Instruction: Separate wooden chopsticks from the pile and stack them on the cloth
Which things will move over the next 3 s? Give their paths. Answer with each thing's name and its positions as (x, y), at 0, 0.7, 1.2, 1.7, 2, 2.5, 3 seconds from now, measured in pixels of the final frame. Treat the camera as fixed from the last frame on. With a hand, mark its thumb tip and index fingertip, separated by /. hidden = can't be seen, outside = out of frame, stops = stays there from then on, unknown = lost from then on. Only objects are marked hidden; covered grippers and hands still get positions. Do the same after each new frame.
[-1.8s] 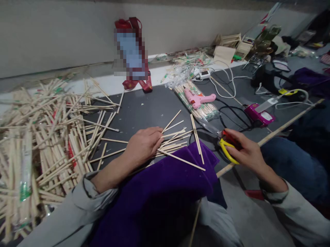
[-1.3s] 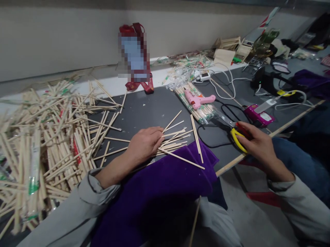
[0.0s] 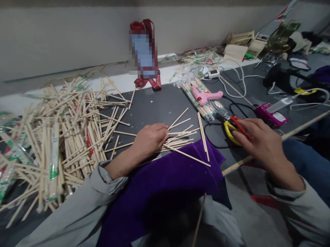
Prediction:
bundle of wooden chopsticks: (172, 128) (168, 131) (171, 123) (169, 133) (136, 123) (138, 114) (152, 103)
left hand: (168, 136)/(168, 136) (163, 135)/(162, 136) (168, 124)/(168, 130) (165, 139)/(166, 140) (128, 129)/(129, 130) (133, 122)/(131, 126) (149, 110)/(153, 116)
right hand: (236, 133)/(235, 122) (208, 193)/(201, 190) (196, 148)/(191, 146) (184, 124)/(187, 127) (171, 120)/(170, 120) (171, 110)/(171, 112) (169, 112)/(169, 113)

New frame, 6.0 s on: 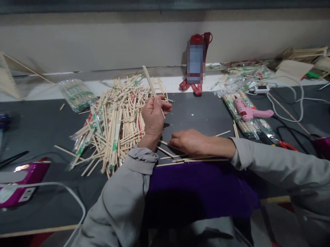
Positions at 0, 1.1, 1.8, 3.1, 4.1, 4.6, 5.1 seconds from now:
bundle of wooden chopsticks: (153, 91) (143, 87) (189, 111) (201, 121) (206, 125) (208, 122) (169, 82)
left hand: (158, 97)/(165, 99) (150, 93)/(157, 96) (195, 113)/(194, 116) (197, 128)/(193, 135) (210, 129)/(206, 132) (205, 129)/(203, 129) (178, 95)/(181, 97)
right hand: (176, 145)/(173, 146) (161, 134)/(160, 137) (238, 81)/(235, 82) (218, 112)/(212, 115) (219, 104)/(213, 106) (225, 108)/(224, 112) unknown

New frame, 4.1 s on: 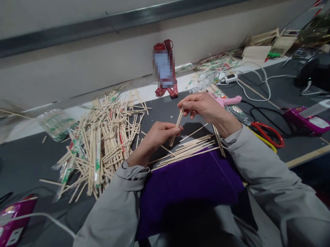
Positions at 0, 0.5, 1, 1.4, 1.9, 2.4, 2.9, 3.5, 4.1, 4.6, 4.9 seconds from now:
bundle of wooden chopsticks: (177, 126) (178, 123) (129, 95) (111, 90) (108, 89) (114, 89) (96, 84) (100, 85) (117, 91) (124, 92) (133, 97)
left hand: (181, 129)/(182, 132) (179, 129)/(180, 129) (142, 105)/(146, 106) (125, 99)/(129, 101) (124, 98)/(128, 101) (129, 99)/(132, 102) (116, 97)/(119, 97) (120, 97)/(122, 98) (131, 99)/(135, 103) (136, 100)/(138, 103) (142, 104)/(145, 106)
right hand: (181, 105)/(179, 107) (186, 107)/(187, 111) unknown

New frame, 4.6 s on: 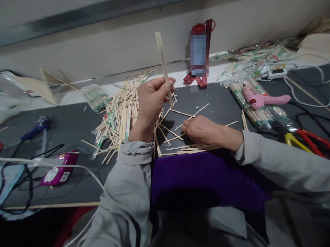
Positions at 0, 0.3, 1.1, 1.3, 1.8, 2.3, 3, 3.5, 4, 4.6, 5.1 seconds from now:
bundle of wooden chopsticks: (164, 69) (170, 77) (188, 94) (194, 103) (197, 110) (200, 112) (204, 112) (184, 99) (191, 103) (154, 81) (185, 104)
single wooden chopstick: (172, 132) (174, 129) (206, 108) (202, 106) (203, 108) (206, 112) hidden hidden hidden hidden hidden
single wooden chopstick: (231, 123) (231, 123) (231, 123) (231, 123) (231, 123) (231, 123) (231, 123) (231, 123) (220, 127) (185, 120) (195, 118)
left hand: (174, 79)/(174, 84) (178, 85)/(179, 88) (194, 99)/(194, 102) (201, 107)/(201, 111) (202, 116)/(198, 123) (206, 119)/(197, 127) (206, 120)/(206, 123) (190, 105)/(188, 111) (197, 109)/(195, 113) (167, 87)/(167, 94) (189, 112)/(186, 118)
right hand: (187, 132)/(187, 133) (188, 131)/(187, 132) (207, 120)/(207, 122) (200, 118)/(199, 120) (203, 118)/(201, 123) (203, 122)/(203, 124) (211, 95)/(209, 99) (231, 114)/(227, 118) (225, 121)/(222, 122) (193, 123)/(193, 124) (210, 119)/(207, 119)

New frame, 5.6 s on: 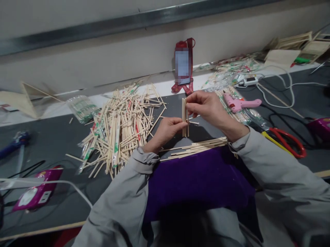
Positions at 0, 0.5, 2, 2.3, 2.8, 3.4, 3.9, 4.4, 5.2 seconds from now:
bundle of wooden chopsticks: (185, 117) (186, 120) (117, 82) (128, 81) (116, 73) (121, 74) (163, 97) (171, 113) (178, 115)
small bunch of wooden chopsticks: hidden hidden hidden hidden hidden (168, 125) (185, 125) (183, 124) (185, 111)
left hand: (188, 125)/(186, 131) (189, 126)/(187, 131) (132, 90)/(136, 92) (141, 91)/(144, 93) (135, 86)/(140, 86) (138, 86)/(142, 87) (169, 103)/(170, 106) (177, 116)/(173, 124) (180, 122)/(181, 126)
right hand: (186, 106)/(186, 105) (189, 114)/(188, 113) (202, 144)/(203, 146) (197, 150)/(196, 152) (155, 121)/(151, 123) (162, 119)/(159, 122) (182, 119)/(184, 122) (180, 120)/(181, 123) (181, 113)/(181, 116)

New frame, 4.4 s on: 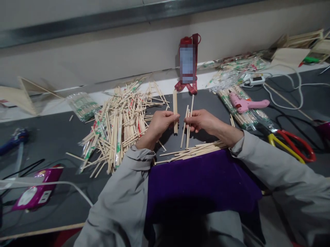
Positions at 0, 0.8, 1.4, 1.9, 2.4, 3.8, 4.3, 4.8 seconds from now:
bundle of wooden chopsticks: (175, 112) (183, 114) (182, 114) (180, 113) (165, 103) (153, 89) (162, 95) (184, 106)
small bunch of wooden chopsticks: (188, 124) (191, 111) (205, 115) (201, 115) (181, 143) hidden hidden hidden
left hand: (182, 115)/(177, 124) (185, 122)/(185, 126) (189, 122)/(184, 127) (185, 118)/(182, 125) (173, 107)/(173, 112) (162, 97)/(164, 102) (169, 101)/(170, 103) (188, 112)/(188, 116)
right hand: (184, 120)/(185, 123) (186, 113)/(186, 116) (200, 118)/(199, 120) (198, 121)/(200, 123) (191, 139)/(189, 138) (167, 128)/(167, 131) (207, 90)/(208, 95) (185, 102)/(183, 104)

